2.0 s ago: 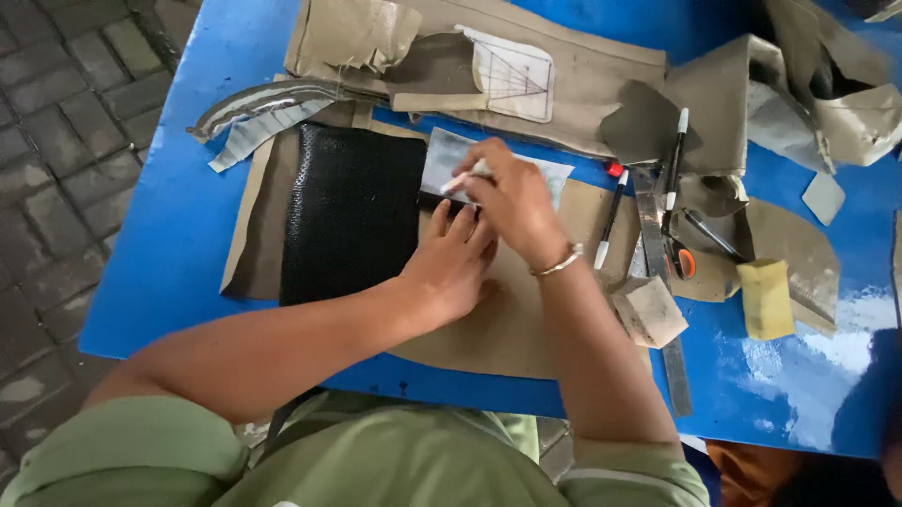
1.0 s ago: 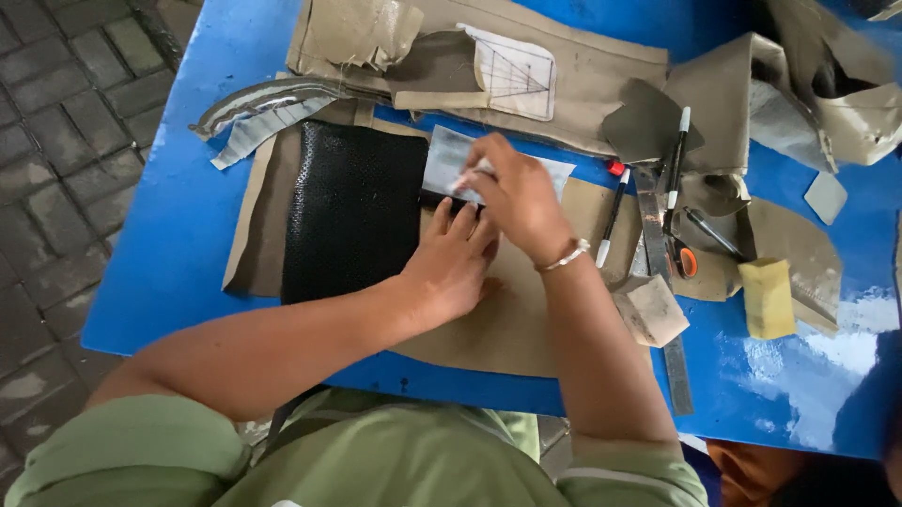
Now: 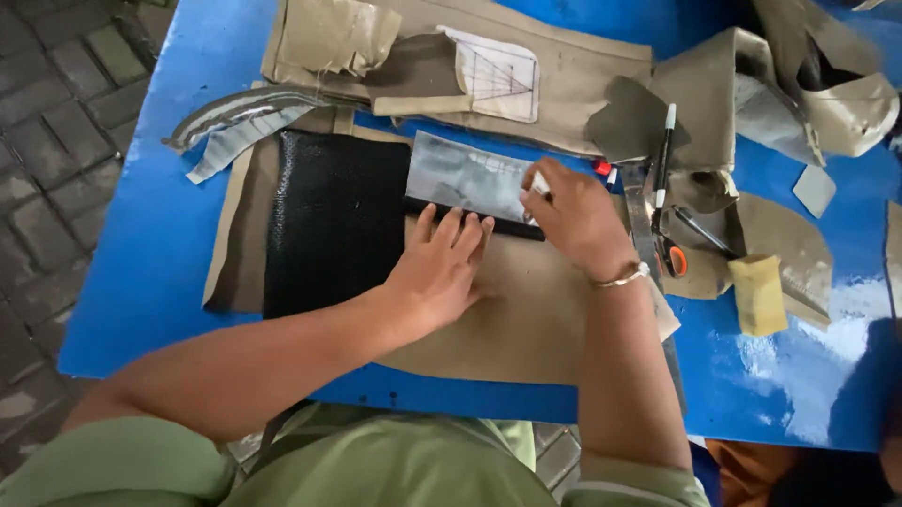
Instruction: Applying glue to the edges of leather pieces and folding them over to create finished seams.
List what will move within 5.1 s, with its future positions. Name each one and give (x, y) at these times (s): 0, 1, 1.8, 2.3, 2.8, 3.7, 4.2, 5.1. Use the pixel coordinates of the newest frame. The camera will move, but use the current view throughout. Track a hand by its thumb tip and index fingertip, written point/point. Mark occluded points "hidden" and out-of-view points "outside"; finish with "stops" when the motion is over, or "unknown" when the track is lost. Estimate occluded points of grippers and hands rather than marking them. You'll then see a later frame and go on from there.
small white glue tube: (538, 189) (455, 186) (492, 190) (535, 197) (539, 192) (463, 195) (500, 190) (554, 193)
right hand: (525, 197)/(524, 188) (439, 192)/(438, 179) (473, 199)/(476, 187) (521, 203)/(525, 196) (530, 201)/(529, 196) (446, 199)/(445, 186) (486, 199)/(486, 188) (539, 200)/(540, 203)

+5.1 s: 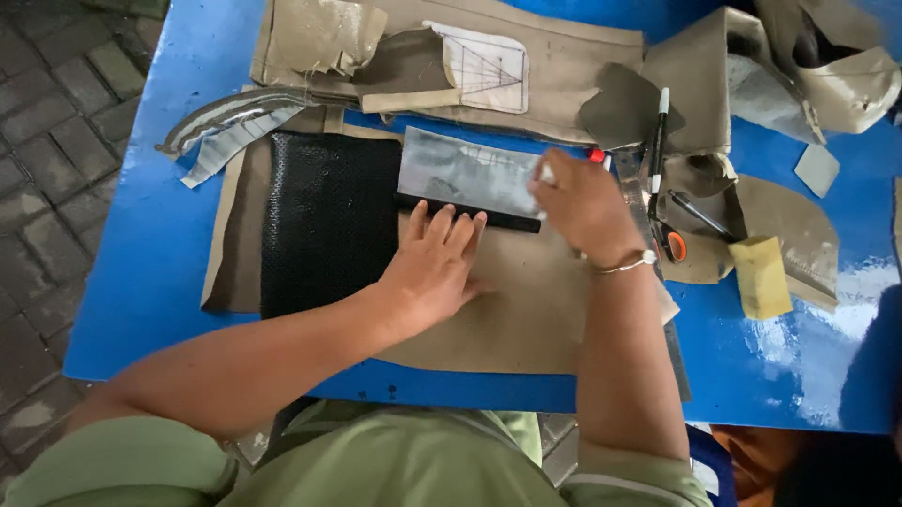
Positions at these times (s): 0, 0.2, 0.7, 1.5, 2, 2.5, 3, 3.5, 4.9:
small white glue tube: (544, 180) (580, 190) (570, 174) (570, 174) (570, 174) (570, 174) (567, 169) (442, 174) (427, 187)
small black leather piece with grey backing: (471, 179) (473, 177) (473, 177) (475, 169) (475, 206) (470, 204) (474, 205) (461, 204) (464, 204)
left hand: (488, 287)/(481, 220) (488, 288)/(480, 218) (482, 273)/(480, 210) (444, 202)/(467, 185) (443, 238)/(468, 228) (480, 279)/(480, 227) (491, 289)/(480, 228) (474, 286)/(477, 242) (474, 292)/(476, 246)
right hand: (531, 189)/(532, 192) (573, 176)/(594, 156) (498, 232)/(504, 213) (513, 206)/(506, 187) (511, 242)/(505, 226) (511, 234)/(502, 229) (567, 190)/(580, 166) (438, 192)/(431, 173) (439, 195)/(422, 197)

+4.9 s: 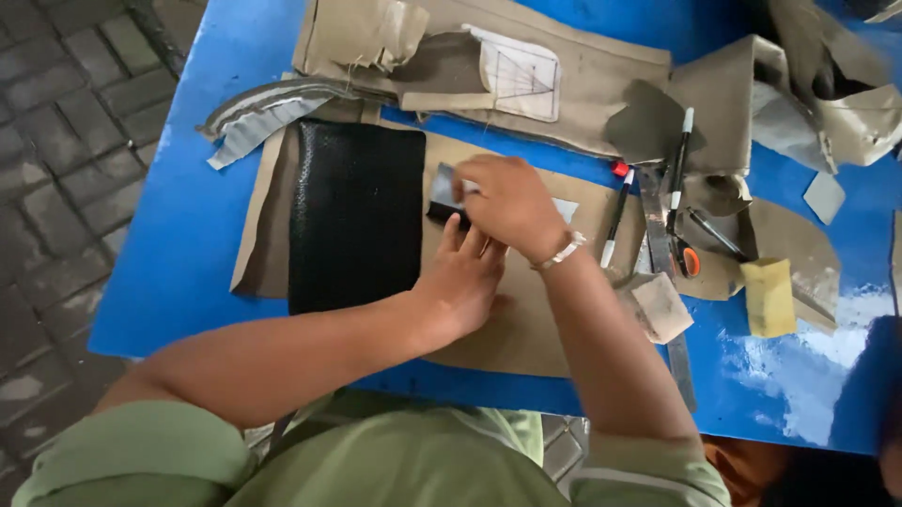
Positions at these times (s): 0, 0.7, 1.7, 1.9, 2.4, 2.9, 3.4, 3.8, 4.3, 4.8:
small white glue tube: (469, 187) (494, 190) (450, 184) (465, 184) (526, 199) (532, 201) (470, 180) (590, 218) (460, 179) (556, 204)
right hand: (474, 196)/(457, 197) (497, 197)/(477, 201) (454, 193)/(435, 199) (471, 190)/(451, 197) (529, 209)/(506, 207) (533, 209)/(515, 209) (470, 189)/(452, 197) (590, 237)/(564, 225) (463, 188)/(448, 194) (552, 217)/(528, 213)

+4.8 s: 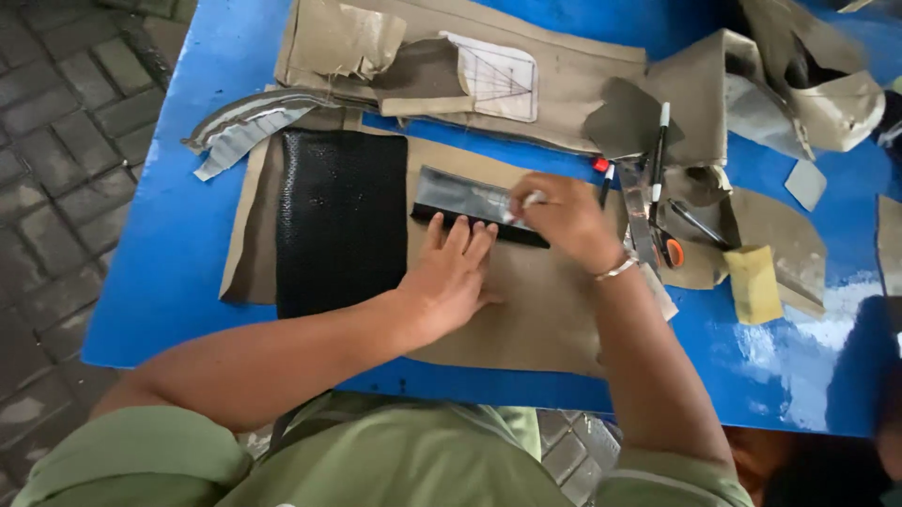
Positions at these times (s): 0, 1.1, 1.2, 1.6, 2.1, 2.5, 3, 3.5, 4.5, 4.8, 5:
small white glue tube: (534, 199) (596, 214) (596, 214) (596, 214) (596, 214) (596, 214) (577, 203) (527, 221) (434, 192) (462, 181) (468, 188)
small black leather piece with grey backing: (482, 207) (483, 201) (485, 201) (484, 196) (492, 217) (482, 218) (485, 221) (481, 222) (428, 214) (443, 209) (442, 210)
left hand: (496, 299)/(490, 230) (483, 264)/(490, 225) (486, 269)/(493, 216) (485, 269)/(488, 218) (469, 237)/(482, 228) (485, 277)/(497, 233) (496, 289)/(497, 234) (491, 295)/(495, 234) (482, 272)/(491, 245) (485, 297)/(477, 255) (481, 301)/(469, 258)
right hand: (532, 212)/(509, 209) (516, 236)/(518, 220) (517, 232)/(519, 220) (515, 222)/(520, 211) (514, 241)/(519, 229) (516, 245)/(515, 229) (570, 227)/(588, 204) (524, 221)/(522, 209) (423, 204)/(420, 191) (446, 191)/(454, 187) (452, 200)/(453, 191)

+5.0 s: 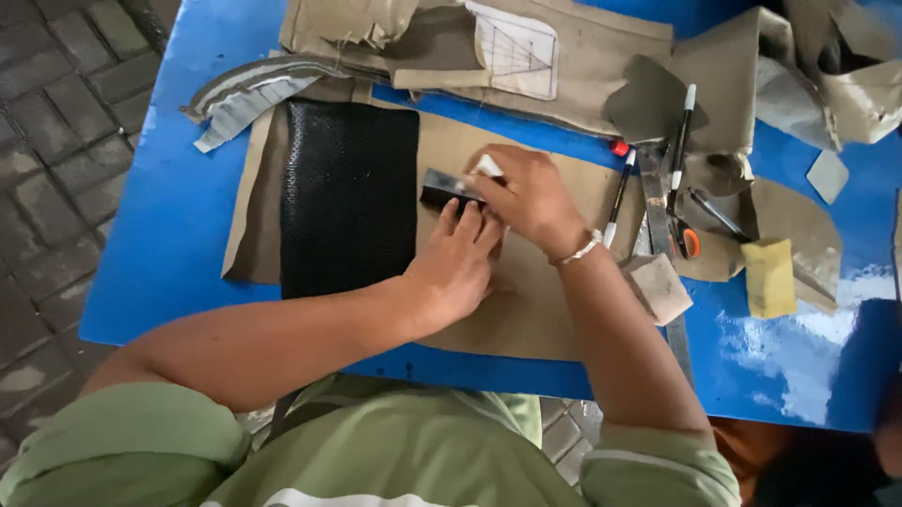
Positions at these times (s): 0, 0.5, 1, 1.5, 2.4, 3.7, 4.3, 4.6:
small white glue tube: (485, 169) (573, 191) (453, 161) (567, 191) (482, 166) (519, 189) (531, 185) (549, 187)
small black leather piece with grey backing: (454, 192) (492, 206) (437, 192) (492, 205) (461, 192) (485, 199) (489, 199) (496, 206)
left hand: (490, 287)/(479, 243) (506, 288)/(505, 221) (504, 277)/(501, 234) (505, 292)/(502, 224) stops
right hand: (467, 181)/(467, 172) (561, 199)/(565, 196) (442, 173)/(457, 173) (542, 199)/(551, 196) (462, 179)/(467, 170) (503, 187)/(499, 184) (515, 191)/(519, 190) (539, 192)/(539, 192)

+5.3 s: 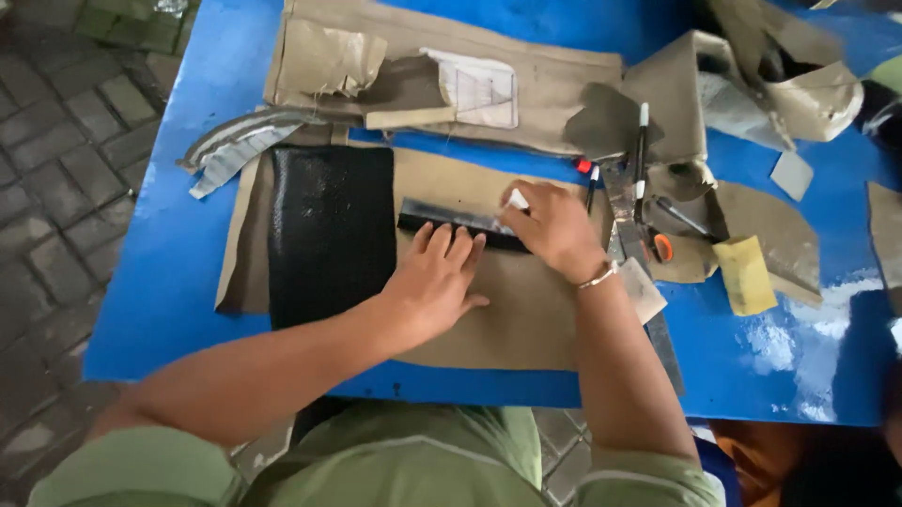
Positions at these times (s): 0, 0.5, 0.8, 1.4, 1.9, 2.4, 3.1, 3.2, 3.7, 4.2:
small white glue tube: (514, 203) (503, 205) (507, 202) (492, 204) (509, 205) (509, 206) (528, 200) (527, 200) (461, 204) (566, 187)
small black leather piece with grey backing: (469, 225) (469, 223) (466, 222) (463, 221) (467, 223) (467, 223) (466, 225) (467, 225) (434, 217) (469, 225)
right hand: (504, 212)/(507, 206) (491, 214)/(493, 208) (495, 209)/(498, 203) (482, 210)/(486, 204) (500, 211)/(500, 207) (499, 212)/(497, 209) (525, 214)/(539, 214) (525, 216)/(540, 218) (447, 210)/(446, 201) (559, 186)/(573, 190)

